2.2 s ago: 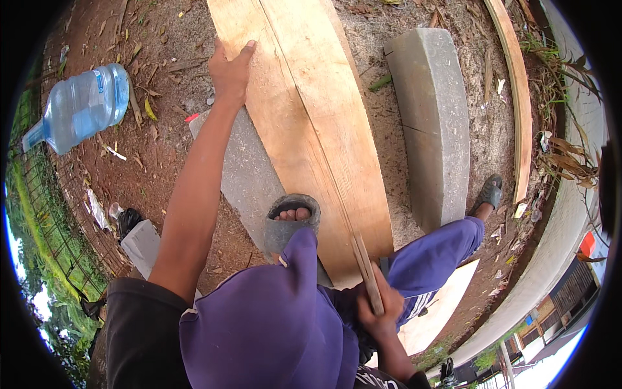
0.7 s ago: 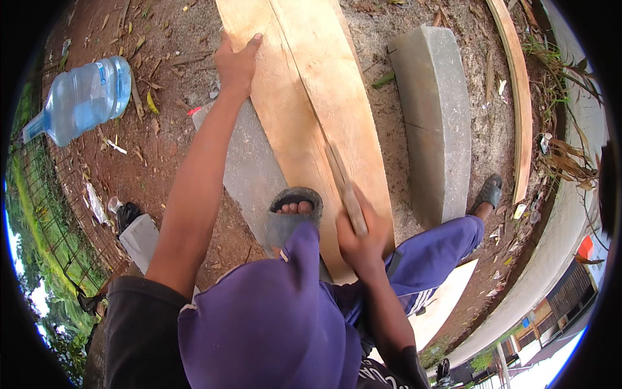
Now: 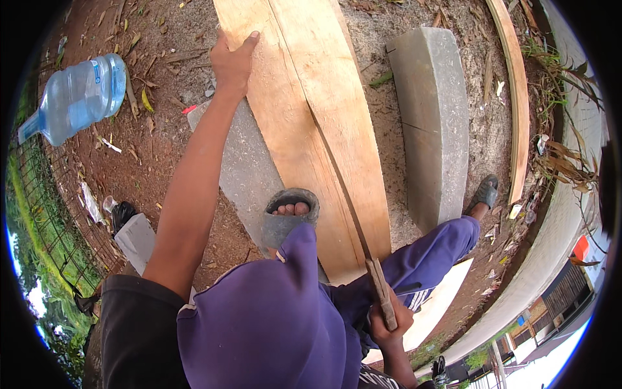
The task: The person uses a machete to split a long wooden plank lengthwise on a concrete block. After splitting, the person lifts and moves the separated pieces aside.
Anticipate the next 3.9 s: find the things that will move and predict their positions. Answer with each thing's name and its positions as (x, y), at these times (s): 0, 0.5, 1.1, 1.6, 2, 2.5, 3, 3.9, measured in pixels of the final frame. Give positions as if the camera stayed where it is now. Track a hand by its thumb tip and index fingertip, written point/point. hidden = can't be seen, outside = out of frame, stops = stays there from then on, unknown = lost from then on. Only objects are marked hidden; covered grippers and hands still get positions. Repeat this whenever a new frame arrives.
hand saw with wooden handle: (370, 261) (361, 250) (350, 215) (298, 190) stops
long wide wooden plank: (305, 97) (306, 100) (307, 97) (283, 23) (282, 4) outside outside (300, 117)
left hand: (256, 32)/(244, 25) (259, 34)/(245, 26) (260, 33)/(245, 25) (243, 44)/(224, 44) (259, 60)/(258, 74) (242, 34)/(246, 47) (231, 6)/(221, 13) (217, 24)/(221, 38)
right hand: (374, 300)/(384, 276) (365, 291)/(376, 264) (358, 265)/(370, 239) (374, 192)/(389, 170) (374, 182)/(384, 200) (372, 163)/(386, 186) (336, 63)/(355, 81) (345, 177)/(368, 186)

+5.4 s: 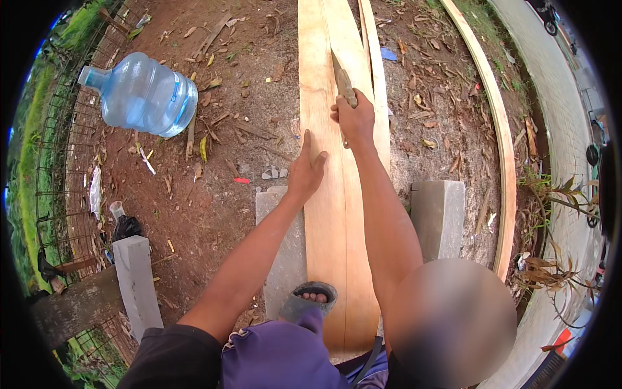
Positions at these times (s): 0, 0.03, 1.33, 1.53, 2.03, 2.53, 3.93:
hand saw with wooden handle: (343, 82) (343, 81) (342, 77) (340, 128) (326, 98) (332, 92) (335, 132)
left hand: (324, 153)/(299, 131) (326, 153)/(301, 130) (323, 152)/(310, 156) (316, 152)/(303, 155) stops
right hand: (334, 100)/(345, 96) (334, 97)/(340, 96) (340, 105)/(341, 112) (348, 184)/(353, 172) (342, 145)/(342, 148) (341, 132)/(343, 139) (347, 188)/(351, 178)

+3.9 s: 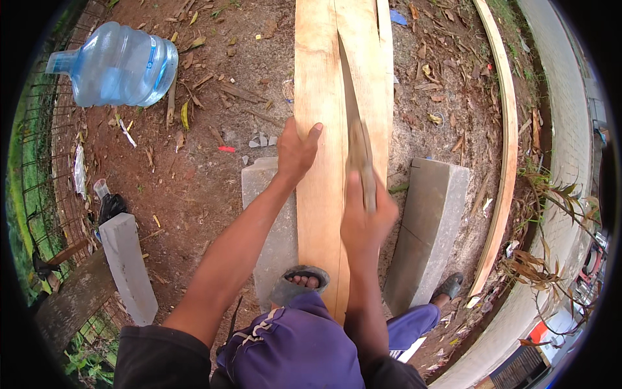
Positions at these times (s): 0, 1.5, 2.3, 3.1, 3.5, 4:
hand saw with wooden handle: (358, 128) (365, 186) (363, 71) (367, 202) (362, 167) (362, 125)
right hand: (354, 177)/(359, 164) (354, 238)/(368, 219) (357, 90)/(358, 103) (362, 266)/(364, 284) (352, 226)/(353, 243) (349, 167)/(348, 183)

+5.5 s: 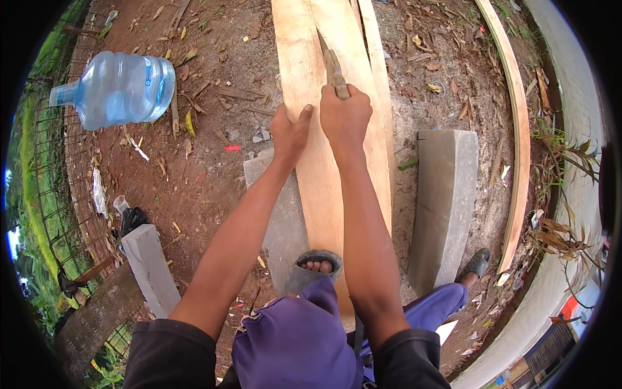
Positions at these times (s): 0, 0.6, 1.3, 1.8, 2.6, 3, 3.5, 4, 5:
hand saw with wooden handle: (330, 62) (334, 84) (350, 194) (343, 169) (333, 117) (353, 235) (356, 242) (354, 228) (338, 151)
right hand: (329, 98)/(332, 113) (334, 117)/(337, 133) (350, 259)/(352, 270) (340, 230)/(343, 239) (333, 161)/(335, 174) (352, 288)/(357, 299) (351, 293)/(356, 302) (351, 292)/(356, 297) (336, 197)/(340, 208)

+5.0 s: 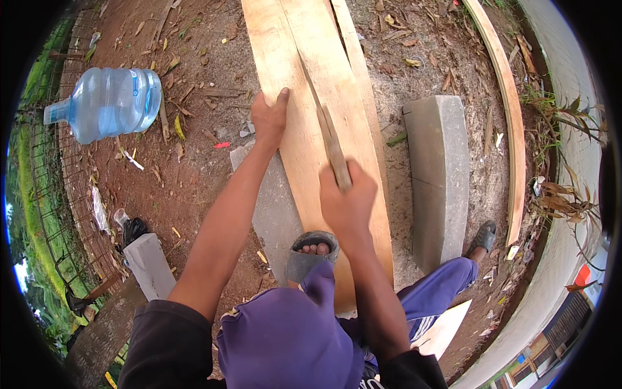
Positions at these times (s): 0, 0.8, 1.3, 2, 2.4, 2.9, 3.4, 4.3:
hand saw with wooden handle: (325, 122) (358, 201) (352, 215) (355, 228) (343, 173) (336, 150) (330, 126) (328, 136)
right hand: (327, 168)/(332, 180) (354, 277)/(358, 287) (354, 280)/(364, 297) (359, 295)/(360, 298) (345, 234)/(350, 241) (339, 201)/(343, 210) (330, 174)/(336, 184) (333, 188)/(340, 201)

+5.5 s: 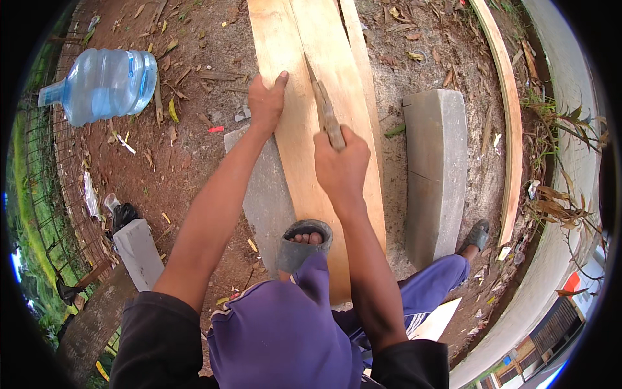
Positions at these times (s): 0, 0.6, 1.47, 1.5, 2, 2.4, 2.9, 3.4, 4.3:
hand saw with wooden handle: (323, 99) (330, 138) (321, 123) (324, 111) (330, 145) (321, 112) (330, 123) (329, 122) (351, 211)
long wide wooden plank: (310, 80) (306, 83) (308, 86) (314, 84) (307, 83) (307, 75) (309, 82) (312, 84) (313, 94)
left hand: (285, 77)/(277, 78) (281, 75)/(272, 81) (283, 76)/(274, 79) (287, 75)/(278, 77) (279, 75)/(272, 78) (282, 85)/(287, 87) (284, 92)/(289, 86) (296, 100)/(300, 93) (279, 80)/(268, 100)
right hand: (323, 138)/(328, 153) (333, 190)/(340, 204) (343, 225)/(347, 233) (341, 210)/(345, 218) (335, 192)/(339, 206) (328, 156)/(333, 171) (334, 171)/(336, 185) (333, 170)/(335, 182) (351, 281)/(359, 288)

